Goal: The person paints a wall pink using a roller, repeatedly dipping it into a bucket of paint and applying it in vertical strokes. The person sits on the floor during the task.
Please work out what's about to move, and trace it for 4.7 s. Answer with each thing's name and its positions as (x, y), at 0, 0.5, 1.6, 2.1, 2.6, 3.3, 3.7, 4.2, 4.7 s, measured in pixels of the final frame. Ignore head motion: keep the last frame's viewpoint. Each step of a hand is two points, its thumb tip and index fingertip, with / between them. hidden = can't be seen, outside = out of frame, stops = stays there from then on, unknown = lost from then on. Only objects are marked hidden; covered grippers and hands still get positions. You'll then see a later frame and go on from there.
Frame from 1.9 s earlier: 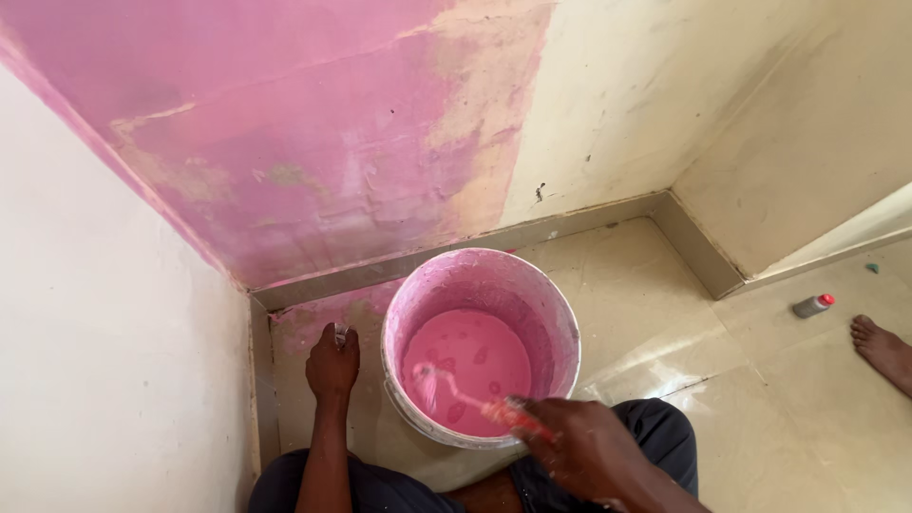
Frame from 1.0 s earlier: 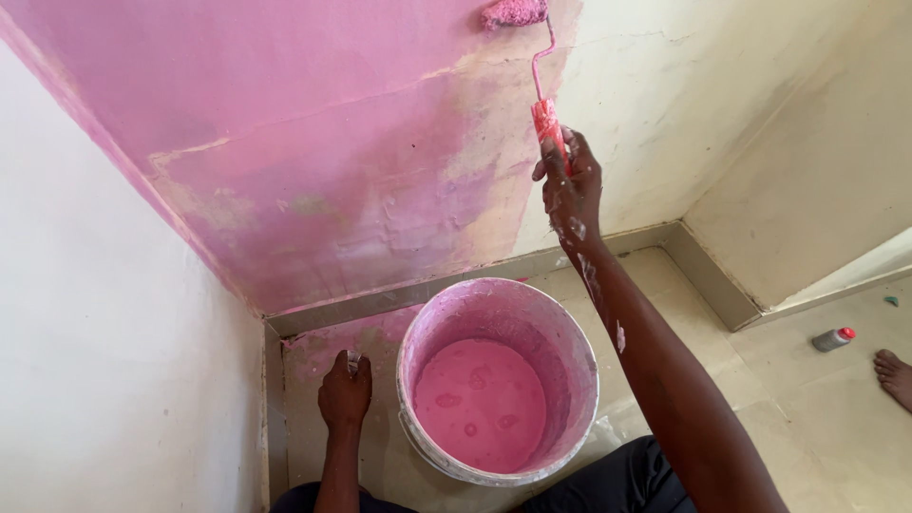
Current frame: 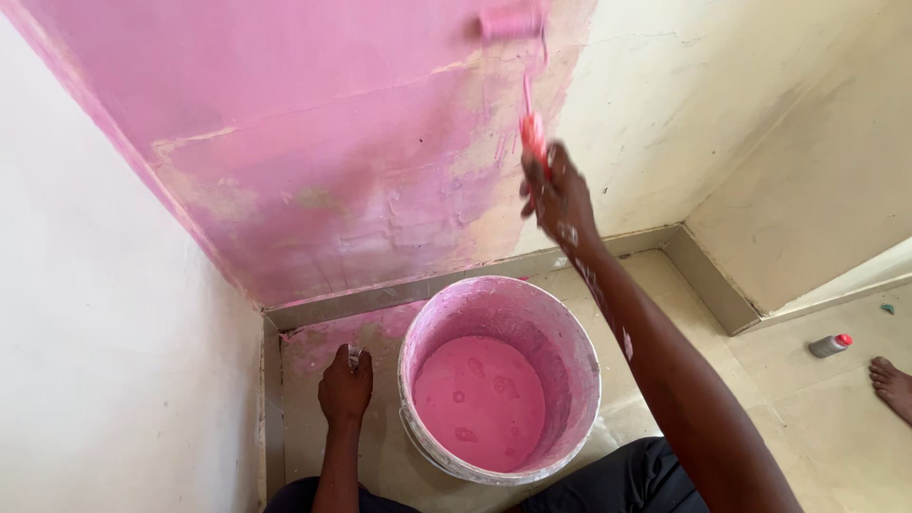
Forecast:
small paint roller with red handle: (529, 103) (521, 240) (544, 235) (522, 246) (564, 145) (536, 168) (550, 20) (495, 199) (513, 11)
right hand: (529, 150)/(528, 165) (530, 255)/(532, 274) (552, 277)/(571, 267) (544, 270)/(561, 266) (565, 188)/(566, 199) (532, 207)/(534, 216) (537, 60)/(538, 74) (487, 236)/(490, 229) (508, 15)/(500, 23)

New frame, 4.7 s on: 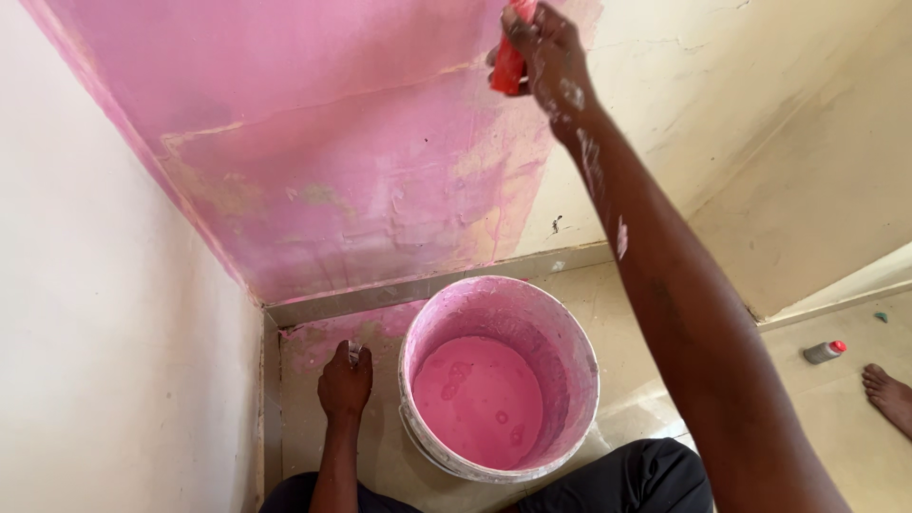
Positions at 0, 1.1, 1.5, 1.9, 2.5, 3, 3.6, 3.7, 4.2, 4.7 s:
small paint roller with red handle: (520, 14) (503, 17) (472, 183) (501, 59) (484, 165) (507, 41) (485, 187) (480, 212) (498, 48) (480, 181)
left hand: (366, 349)/(355, 354) (439, 329)/(421, 302) (430, 333)/(423, 314) (424, 335)/(418, 312) (376, 309)/(409, 303) (321, 326)/(421, 300) (353, 318)/(413, 286) (367, 310)/(403, 289) (373, 313)/(392, 304) (396, 312)/(404, 306)
right hand: (515, 18)/(506, 25) (497, 17)/(496, 33) (471, 218)/(466, 226) (507, 94)/(495, 97) (479, 204)/(483, 209) (510, 54)/(495, 70) (482, 225)/(483, 236) (478, 245)/(481, 260) (499, 25)/(496, 34) (471, 219)/(472, 223)

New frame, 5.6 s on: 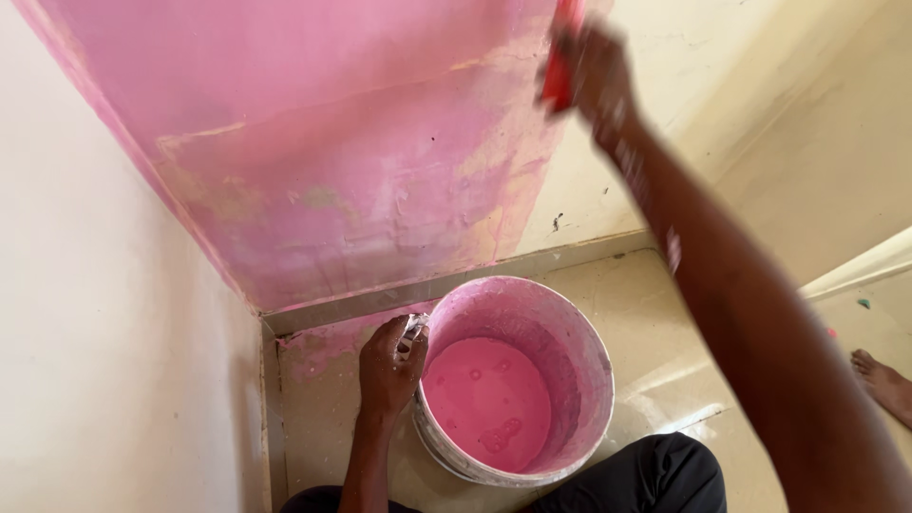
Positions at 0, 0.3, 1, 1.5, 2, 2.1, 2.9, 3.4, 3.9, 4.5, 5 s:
small paint roller with red handle: (569, 17) (528, 174) (595, 17) (543, 198) (585, 13) (578, 17) (523, 9) (495, 202) (513, 19) (494, 150) (508, 20)
right hand: (587, 23)/(550, 42) (525, 210)/(526, 224) outside (538, 231)/(542, 243) (580, 46)/(565, 61) (570, 55)/(559, 70) (515, 27)/(510, 35) (490, 233)/(493, 246) (501, 56)/(504, 79) (492, 191)/(497, 211) (496, 55)/(495, 71)

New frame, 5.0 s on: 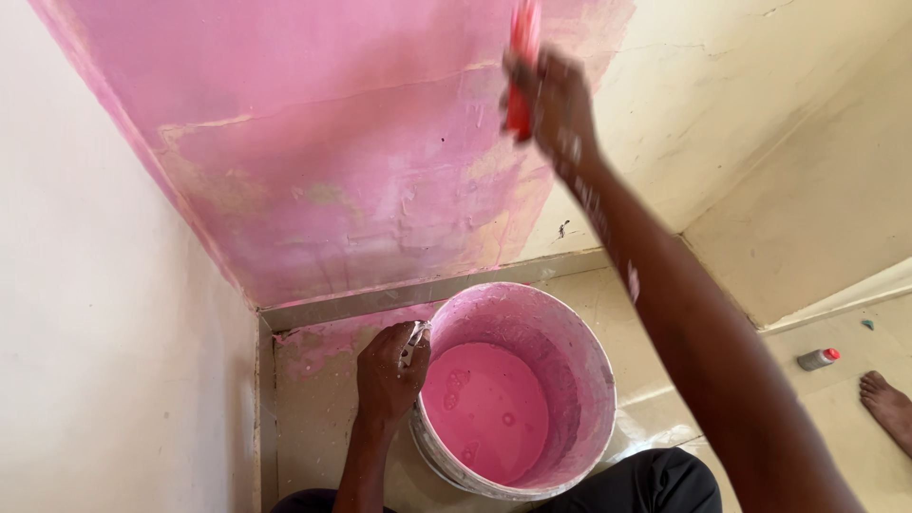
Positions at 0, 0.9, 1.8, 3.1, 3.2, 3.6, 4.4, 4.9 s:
small paint roller with red handle: (524, 21) (459, 104) (369, 148) (248, 20) (250, 43) (291, 263) (344, 303) (342, 272)
left hand: (422, 336)/(421, 325) (465, 148)/(459, 157) (371, 182)/(374, 200) (249, 47)/(272, 68) (251, 73)/(270, 88) (292, 277)/(300, 277) (342, 313)/(344, 341) (334, 283)/(336, 315)
right hand: (511, 56)/(509, 73) (456, 177)/(483, 147) (577, 352)/(575, 344) (559, 371)/(556, 353) (559, 372)/(557, 352) (557, 372)/(555, 354) stops

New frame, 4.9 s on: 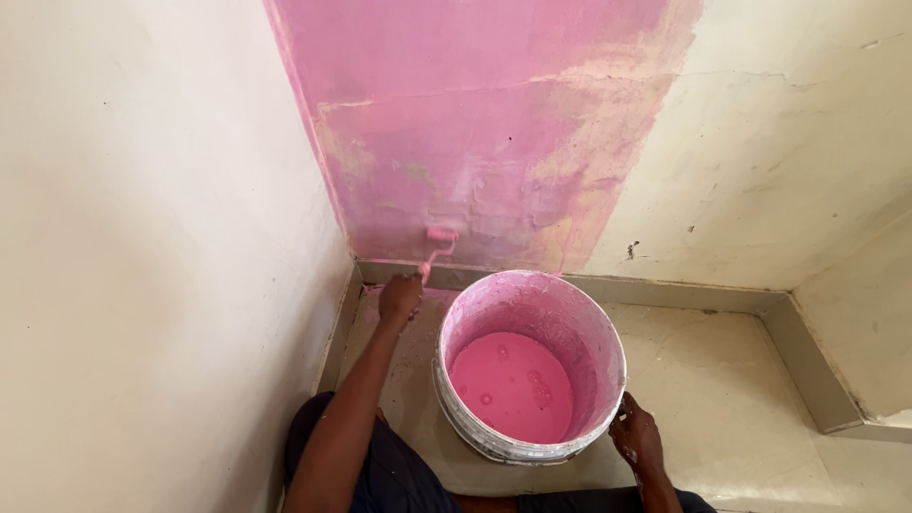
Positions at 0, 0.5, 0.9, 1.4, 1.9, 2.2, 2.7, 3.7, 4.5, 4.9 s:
small paint roller with red handle: (432, 258) (405, 197) (399, 275) (368, 143) (369, 235) (364, 229) (339, 165) (328, 125) (354, 223) (371, 184)
left hand: (423, 265)/(419, 293) (401, 225)/(398, 238) (398, 281)/(394, 303) (364, 172)/(366, 198) (364, 253)/(375, 271) (358, 245)/(367, 267) (337, 188)/(354, 211) (326, 152)/(345, 175) (375, 239)/(373, 244) (397, 201)/(395, 207)

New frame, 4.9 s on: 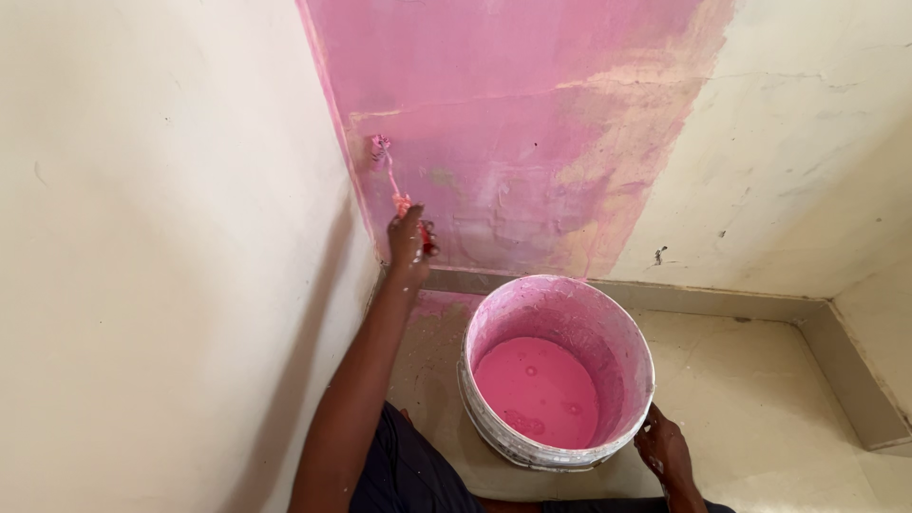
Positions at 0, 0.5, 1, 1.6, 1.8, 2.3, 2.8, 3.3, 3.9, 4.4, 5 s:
small paint roller with red handle: (396, 190) (397, 196) (427, 213) (398, 216) (394, 204) (373, 28) (404, 218) (390, 74) (415, 206) (411, 131) (426, 195)
left hand: (422, 206)/(419, 213) (424, 207)/(424, 213) (453, 224)/(451, 232) (410, 240)/(389, 239) (403, 228)/(381, 227) (393, 35)/(379, 54) (414, 236)/(399, 238) (408, 101)/(387, 104) (426, 229)/(410, 226) (424, 162)/(406, 160) (435, 225)/(416, 217)

